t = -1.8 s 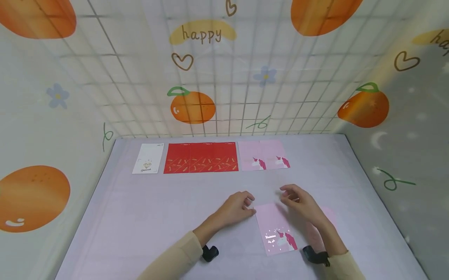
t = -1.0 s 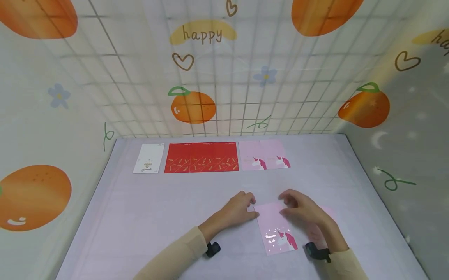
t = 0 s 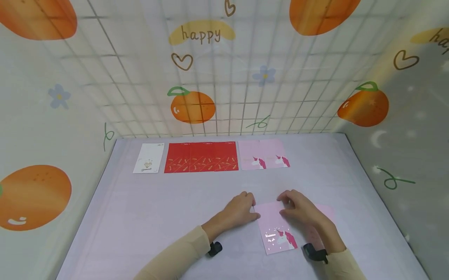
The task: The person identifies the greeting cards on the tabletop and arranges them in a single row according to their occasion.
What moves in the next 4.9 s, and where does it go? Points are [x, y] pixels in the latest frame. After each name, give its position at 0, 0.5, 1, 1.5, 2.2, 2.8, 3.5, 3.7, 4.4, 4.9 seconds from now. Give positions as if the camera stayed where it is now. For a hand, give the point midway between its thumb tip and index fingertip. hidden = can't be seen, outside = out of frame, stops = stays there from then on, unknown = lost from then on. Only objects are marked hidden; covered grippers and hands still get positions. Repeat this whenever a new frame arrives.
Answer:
pink unicorn greeting card: [276, 227] [276, 227] [277, 226] [276, 224] [276, 223] [274, 212] [273, 203] [273, 202] [270, 197] [266, 191]
left hand: [255, 211] [255, 213] [255, 212] [256, 210] [255, 208] [259, 204] [257, 207] [257, 207] [255, 203] [252, 198]
right hand: [277, 206] [276, 205] [276, 204] [276, 202] [278, 200] [282, 191] [284, 183] [284, 182] [281, 182] [277, 189]

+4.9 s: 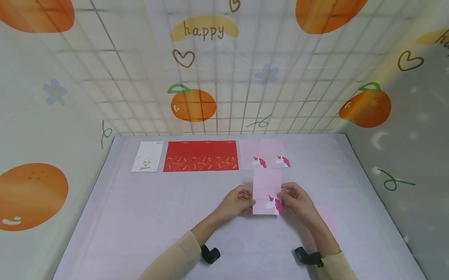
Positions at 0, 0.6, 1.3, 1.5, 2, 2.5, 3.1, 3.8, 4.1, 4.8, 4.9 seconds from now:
pink unicorn greeting card: [267, 191] [264, 188] [263, 187] [263, 186] [267, 185] [276, 178] [290, 162] [295, 148] [297, 148] stops
left hand: [252, 198] [249, 195] [249, 194] [249, 194] [251, 191] [261, 184] [274, 169] [284, 160] [288, 160] [295, 167] [295, 168]
right hand: [278, 190] [275, 192] [275, 191] [275, 191] [278, 189] [288, 182] [302, 166] [307, 152] [309, 152] stops

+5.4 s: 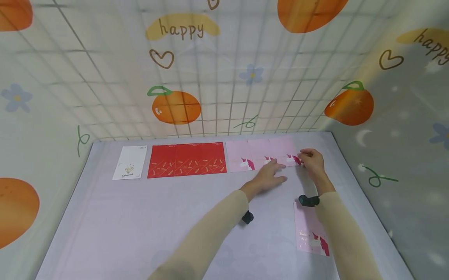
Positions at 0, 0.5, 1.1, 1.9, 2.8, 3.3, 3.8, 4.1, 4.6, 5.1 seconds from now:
left hand: [284, 172] [281, 174] [271, 184] [260, 198] [271, 200] [287, 199] [291, 201] [293, 205] [293, 208] [294, 209]
right hand: [299, 152] [301, 153] [294, 165] [281, 186] [292, 190] [307, 194] [313, 200] [313, 207] [317, 214] [317, 214]

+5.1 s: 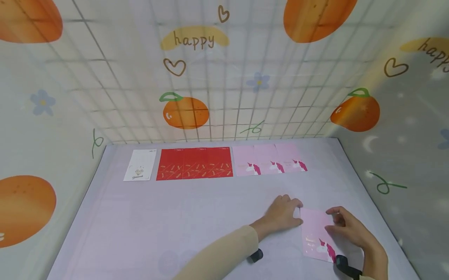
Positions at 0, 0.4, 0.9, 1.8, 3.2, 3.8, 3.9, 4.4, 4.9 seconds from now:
pink unicorn greeting card: [319, 233] [319, 233] [317, 234] [311, 226] [262, 215] [243, 214] [242, 214] [243, 206] [246, 198]
left hand: [300, 213] [300, 214] [300, 214] [296, 203] [253, 191] [234, 192] [232, 192] [232, 193] [235, 200]
right hand: [324, 219] [323, 218] [325, 216] [323, 202] [278, 191] [259, 191] [257, 190] [259, 183] [265, 176]

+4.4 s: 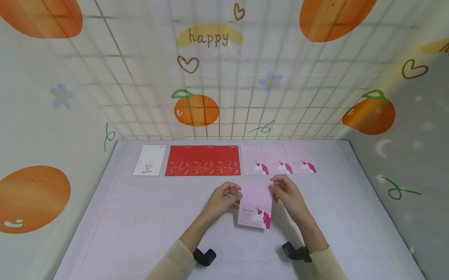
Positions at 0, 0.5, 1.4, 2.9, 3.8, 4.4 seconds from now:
pink unicorn greeting card: [256, 204] [259, 197] [256, 195] [250, 184] [252, 182] [259, 179]
left hand: [240, 192] [242, 198] [239, 195] [234, 188] [236, 186] [244, 183]
right hand: [268, 183] [273, 176] [271, 175] [261, 189] [263, 188] [271, 184]

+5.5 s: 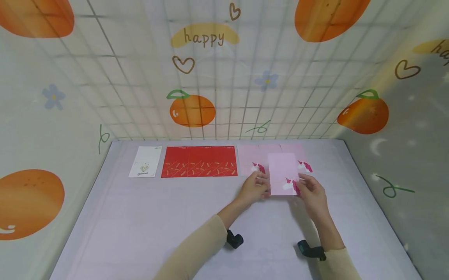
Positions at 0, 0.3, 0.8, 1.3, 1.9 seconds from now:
pink unicorn greeting card: [284, 174] [293, 169] [311, 156] [319, 153] [318, 156]
left hand: [267, 181] [266, 184] [254, 195] [232, 202] [219, 206]
right hand: [297, 177] [306, 172] [325, 157] [331, 154] [330, 158]

